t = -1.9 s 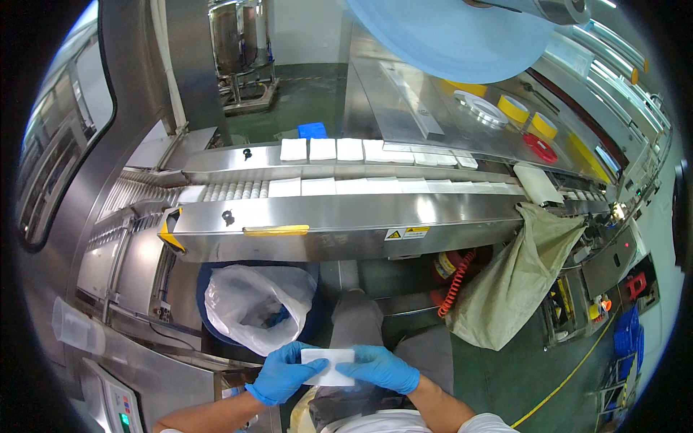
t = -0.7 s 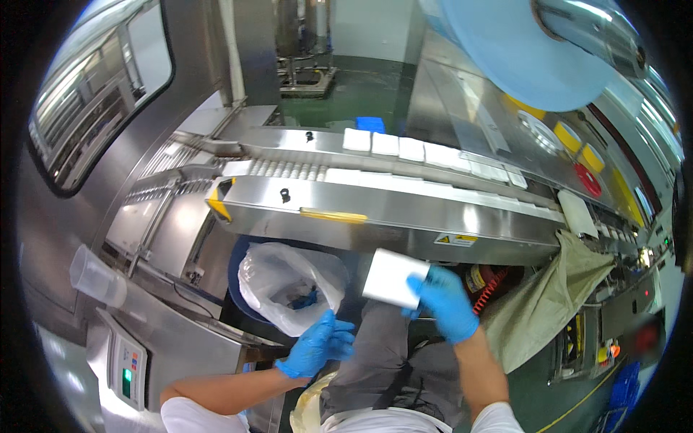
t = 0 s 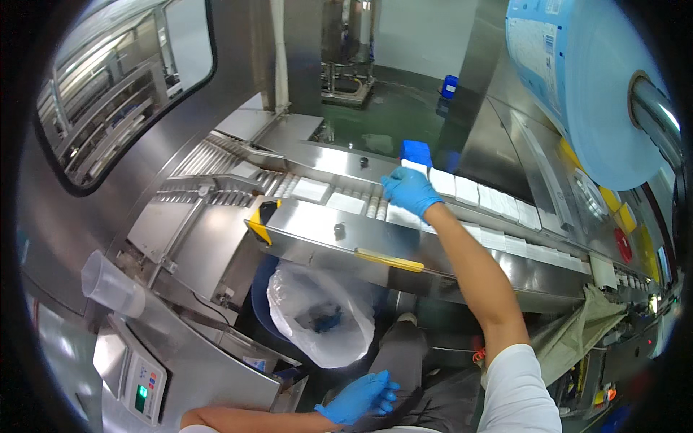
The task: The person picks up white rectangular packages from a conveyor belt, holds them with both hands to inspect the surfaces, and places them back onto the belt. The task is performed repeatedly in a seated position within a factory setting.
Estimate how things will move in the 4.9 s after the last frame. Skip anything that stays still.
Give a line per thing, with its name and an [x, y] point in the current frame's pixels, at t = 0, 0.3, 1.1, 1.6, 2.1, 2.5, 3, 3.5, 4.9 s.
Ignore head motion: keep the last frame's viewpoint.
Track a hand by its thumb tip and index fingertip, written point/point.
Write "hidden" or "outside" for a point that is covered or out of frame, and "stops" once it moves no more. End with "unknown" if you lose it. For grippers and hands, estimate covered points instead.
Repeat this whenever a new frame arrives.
white rectangular wipe package: [414, 168] [408, 174] [435, 302] [407, 372] [403, 369] [405, 379] [404, 381] [403, 383] [411, 384]
left hand: [385, 375]/[395, 388] [383, 375]/[393, 388] [388, 381]/[387, 369] [387, 379]/[388, 362] [381, 374]/[377, 361] [390, 387]/[384, 371] stops
right hand: [386, 181]/[388, 184] [406, 201]/[414, 155] [439, 310]/[432, 290] [417, 384]/[420, 360] [412, 385]/[424, 356] [419, 379]/[424, 361] [444, 368]/[433, 362] [427, 380]/[426, 368] [427, 378]/[423, 375]

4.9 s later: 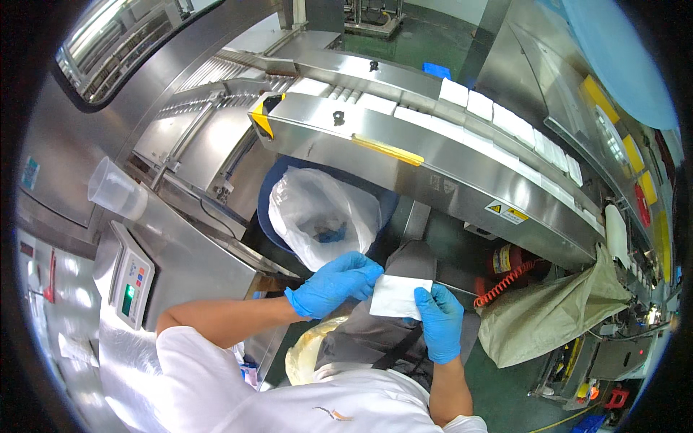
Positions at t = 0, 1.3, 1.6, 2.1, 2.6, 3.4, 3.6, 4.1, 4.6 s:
white rectangular wipe package: [401, 297] [377, 294] [382, 282] [394, 286] [373, 293] [405, 294] [394, 297] [382, 299] [382, 290]
left hand: [373, 271]/[378, 272] [363, 294]/[364, 291] [360, 284]/[358, 277] [361, 286]/[353, 278] [370, 293]/[369, 283] [403, 300]/[400, 287] [390, 300]/[390, 290] [381, 300]/[376, 289] [373, 292]/[373, 288]
right hand: [420, 293]/[415, 289] [391, 299]/[381, 285] [380, 297]/[376, 281] [383, 317]/[387, 302] [384, 302]/[380, 288] [414, 294]/[418, 278] [401, 300]/[408, 280] [392, 308]/[394, 290] [391, 302]/[391, 282]

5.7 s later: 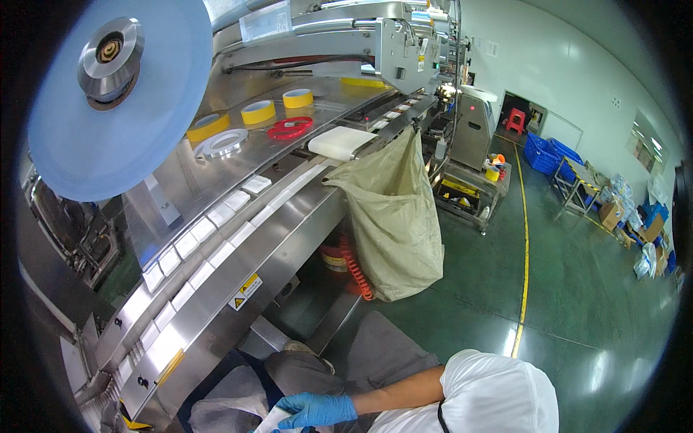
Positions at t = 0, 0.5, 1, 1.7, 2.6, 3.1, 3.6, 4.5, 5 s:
left hand: outside/[272, 432] [281, 431]/[274, 429] [281, 431]/[278, 426] [280, 430]/[278, 423] outside/[262, 425] outside/[243, 416] outside/[262, 425] outside/[257, 426] outside/[258, 426]
right hand: [282, 428]/[275, 421] [289, 419]/[282, 414] [289, 416]/[286, 413] [290, 414]/[285, 410] [287, 381]/[287, 402] [287, 410]/[273, 400] [288, 418]/[269, 401] [289, 427]/[277, 419] [290, 424]/[283, 417]

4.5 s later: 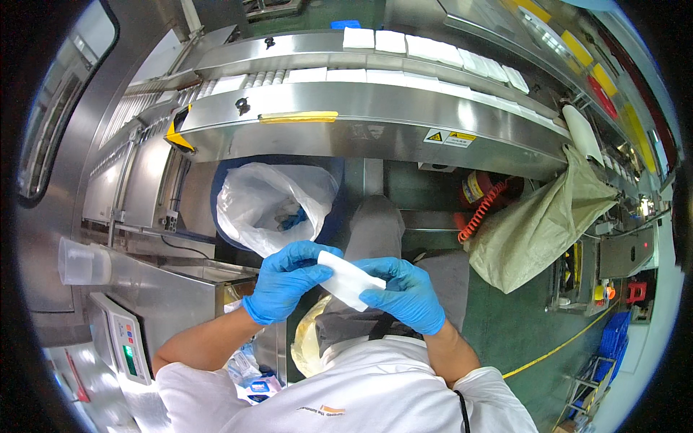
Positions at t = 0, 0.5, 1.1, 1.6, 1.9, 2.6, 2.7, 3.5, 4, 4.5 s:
white rectangular wipe package: [350, 280] [343, 273] [311, 265] [310, 254] [311, 255] [311, 256] [311, 256] [312, 262] [353, 240] [371, 170]
left hand: [324, 272]/[325, 254] [320, 267]/[321, 251] [306, 252]/[298, 262] [312, 264]/[316, 251] [311, 263]/[317, 252] [310, 263]/[315, 255] [311, 263]/[315, 255] [305, 266]/[310, 264] [325, 287]/[328, 269] [336, 313]/[333, 294]
right hand: [364, 290]/[358, 269] [360, 284]/[357, 268] [344, 291]/[334, 275] [342, 281]/[332, 267] [344, 282]/[334, 266] [343, 278]/[334, 267] [342, 277]/[334, 267] [332, 276]/[326, 265] [364, 250]/[360, 244] [378, 177]/[375, 171]

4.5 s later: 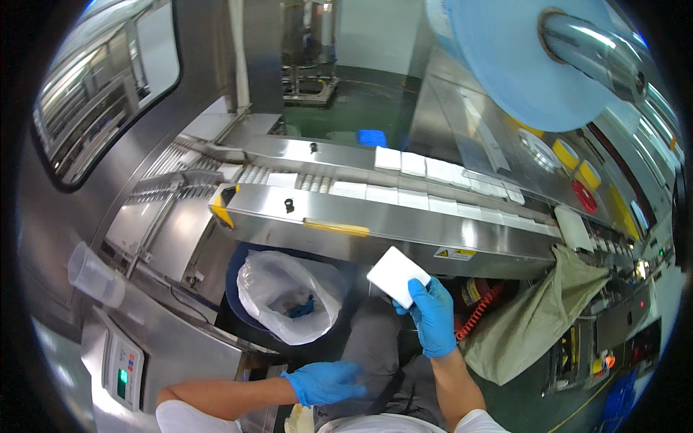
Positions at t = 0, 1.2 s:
white rectangular wipe package: [397, 276] [445, 227]
left hand: [364, 390]/[357, 376] [357, 409]/[355, 400]
right hand: [416, 284]/[411, 279] [409, 339]/[404, 345]

